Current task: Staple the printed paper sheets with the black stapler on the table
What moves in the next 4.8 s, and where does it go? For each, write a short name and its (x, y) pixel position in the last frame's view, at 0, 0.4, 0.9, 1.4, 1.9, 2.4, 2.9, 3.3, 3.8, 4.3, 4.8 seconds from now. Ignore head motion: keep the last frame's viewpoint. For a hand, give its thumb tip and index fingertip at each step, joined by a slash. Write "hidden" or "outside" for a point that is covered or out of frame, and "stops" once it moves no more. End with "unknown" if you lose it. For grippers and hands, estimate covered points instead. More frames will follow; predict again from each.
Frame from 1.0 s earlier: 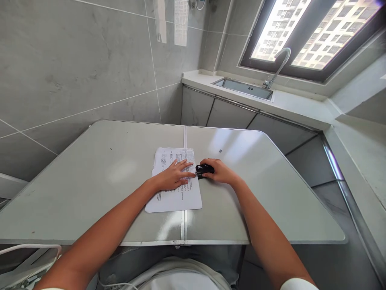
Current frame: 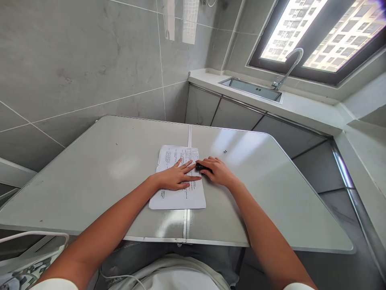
black stapler: (203, 168) (203, 168) (203, 169) (203, 169) (201, 168) (218, 156) (178, 167) (220, 184) (220, 189) (202, 192) (175, 183)
printed paper sheets: (178, 178) (178, 178) (178, 179) (178, 179) (177, 177) (178, 177) (181, 181) (223, 196) (221, 201) (200, 210) (178, 201)
left hand: (189, 185)/(202, 180) (189, 185)/(202, 180) (189, 185)/(202, 180) (189, 186)/(202, 180) (188, 186)/(201, 179) (189, 180)/(198, 170) (148, 139)/(151, 144) (147, 139)/(150, 143) (150, 139)/(151, 143) (150, 138)/(151, 143) (141, 136)/(143, 139)
right hand: (201, 170)/(195, 163) (201, 170)/(196, 165) (202, 170)/(196, 166) (202, 170)/(196, 167) (202, 171)/(197, 169) (218, 160)/(220, 159) (183, 172)/(185, 172) (225, 185)/(223, 185) (211, 161)/(215, 152) (186, 163)/(183, 153) (166, 154)/(167, 144)

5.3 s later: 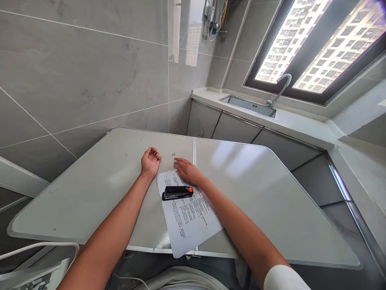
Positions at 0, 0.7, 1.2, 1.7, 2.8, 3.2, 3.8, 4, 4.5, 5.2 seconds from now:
black stapler: (177, 193) (161, 195) (153, 186) (153, 186) (153, 186) (182, 186) (196, 172) stops
printed paper sheets: (188, 210) (170, 211) (161, 201) (160, 202) (195, 203) (199, 201) stops
left hand: (152, 147)/(153, 151) (149, 146)/(150, 149) (144, 145)/(146, 147) (151, 147)/(153, 149) (174, 161)/(174, 164) (179, 174)/(184, 171) (181, 175)/(185, 171) (185, 177)/(188, 172) (187, 176)/(186, 172) (187, 179)/(185, 167)
right hand: (176, 169)/(172, 163) (168, 182)/(166, 172) (178, 173)/(176, 169) (177, 177)/(178, 168) (211, 186)/(208, 187) (186, 192)/(185, 186) (200, 175)/(197, 168) (203, 174)/(203, 167) (208, 174)/(209, 176) (202, 174)/(201, 169)

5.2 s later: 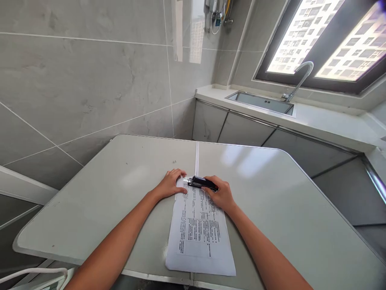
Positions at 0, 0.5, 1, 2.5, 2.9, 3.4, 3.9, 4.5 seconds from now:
left hand: (189, 191)/(187, 177) (183, 172)/(190, 173) (178, 167)/(182, 168) (177, 172)/(180, 165) (171, 171)/(179, 170) (177, 169)/(180, 171) (188, 179)/(190, 177) (190, 183)/(191, 183)
right hand: (205, 186)/(204, 180) (200, 194)/(193, 194) (207, 187)/(205, 181) (232, 175)/(228, 176) (231, 173)/(228, 168) (199, 199)/(198, 185) (200, 191)/(198, 181) (200, 191)/(199, 181)

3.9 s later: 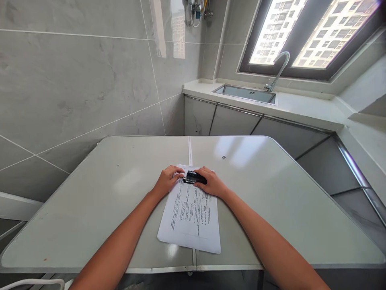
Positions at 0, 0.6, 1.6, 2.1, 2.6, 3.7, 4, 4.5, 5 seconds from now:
black stapler: (195, 178) (195, 177) (194, 184) (222, 164) (225, 183) (216, 184) (229, 174) (190, 184) (235, 192)
printed paper sheets: (191, 209) (191, 209) (191, 209) (192, 205) (192, 198) (192, 198) (193, 197) (196, 200) (238, 204)
left hand: (182, 173)/(184, 172) (185, 177)/(185, 177) (184, 181)/(185, 180) (191, 196)/(197, 184) (189, 190)/(193, 178) (190, 191)/(192, 178) (191, 190)/(193, 177) (154, 157)/(156, 165) (144, 155)/(144, 162)
right hand: (195, 184)/(193, 174) (196, 183)/(193, 174) (193, 187)/(191, 181) (218, 166)/(220, 160) (222, 189)/(218, 181) (219, 187)/(209, 182) (230, 177)/(225, 167) (196, 188)/(189, 178) (241, 184)/(237, 173)

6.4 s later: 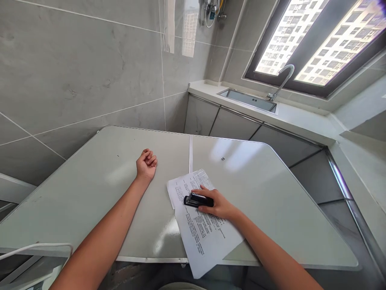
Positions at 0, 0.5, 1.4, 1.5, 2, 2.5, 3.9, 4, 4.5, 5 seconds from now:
black stapler: (198, 201) (162, 188) (165, 191) stops
printed paper sheets: (202, 220) (162, 206) (162, 207) (162, 207) (162, 207) (162, 207) (162, 207) (162, 207) (165, 207) (187, 204)
small strip of staples: (223, 159) (223, 159) (223, 159) (209, 159) (187, 157) (164, 156) hidden hidden hidden hidden
left hand: (151, 153)/(147, 152) (144, 151)/(140, 151) (144, 152)/(140, 151) (144, 152)/(140, 151) (144, 152)/(141, 151) (146, 153)/(142, 152) (172, 167)/(172, 168) (170, 166)/(171, 168) (166, 159)/(167, 161) (165, 159)/(166, 162)
right hand: (199, 210)/(192, 193) (159, 196)/(158, 184) (216, 157)/(214, 154) (212, 158)/(210, 156) (176, 155)/(172, 157) (171, 155)/(168, 155) (208, 169)/(207, 171) (197, 173)/(196, 173) (184, 181)/(181, 175) (205, 182)/(203, 175)

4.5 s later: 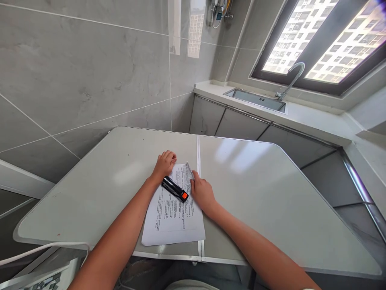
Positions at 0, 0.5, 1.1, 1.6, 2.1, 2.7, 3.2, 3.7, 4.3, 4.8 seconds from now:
black stapler: (175, 189) (175, 189) (197, 188) (199, 169) (200, 170) (199, 170) (205, 165) (199, 171) stops
printed paper sheets: (175, 205) (196, 203) (204, 205) stops
left hand: (175, 159)/(175, 160) (174, 159)/(174, 161) (185, 172)/(186, 170) (184, 171)/(185, 170) (187, 173)/(187, 169) (188, 175)/(185, 171) (180, 154)/(184, 161) (186, 160)/(185, 167) (188, 165)/(189, 162) (194, 183)/(193, 175)
right hand: (193, 181)/(190, 174) (214, 182)/(211, 174) (203, 189)/(200, 182) (202, 171)/(199, 164) (217, 166)/(217, 174) (203, 168)/(203, 164) (209, 170)/(207, 166) (203, 178)/(198, 178) (201, 172)/(204, 167) (192, 184)/(188, 183)

